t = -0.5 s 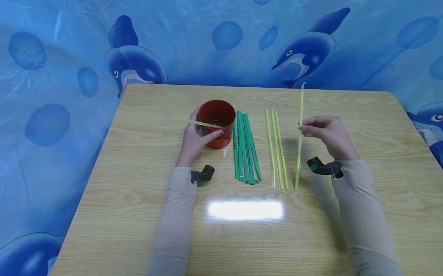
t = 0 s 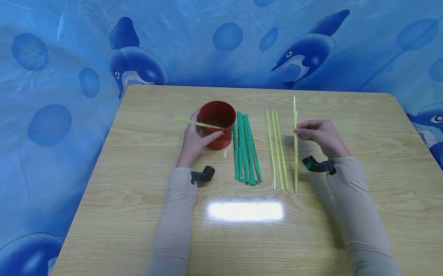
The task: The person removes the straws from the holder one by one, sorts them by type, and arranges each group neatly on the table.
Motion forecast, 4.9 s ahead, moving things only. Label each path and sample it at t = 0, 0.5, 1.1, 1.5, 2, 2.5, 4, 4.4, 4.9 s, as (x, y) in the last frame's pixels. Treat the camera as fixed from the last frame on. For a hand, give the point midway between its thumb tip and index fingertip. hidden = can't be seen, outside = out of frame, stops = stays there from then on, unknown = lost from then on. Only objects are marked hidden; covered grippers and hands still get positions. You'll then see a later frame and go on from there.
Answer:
yellow wrapped straw: (296, 143) (292, 148) (288, 151) (287, 151) (286, 151) (286, 151) hidden (288, 151) (288, 151)
right hand: (300, 129) (296, 131) (291, 135) (290, 136) (289, 137) (290, 137) (243, 129) (218, 127) (205, 125)

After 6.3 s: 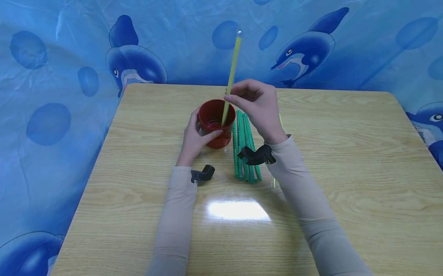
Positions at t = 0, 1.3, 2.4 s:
yellow wrapped straw: (230, 86) (309, 84) (296, 146)
right hand: (231, 94) (305, 93) (299, 134)

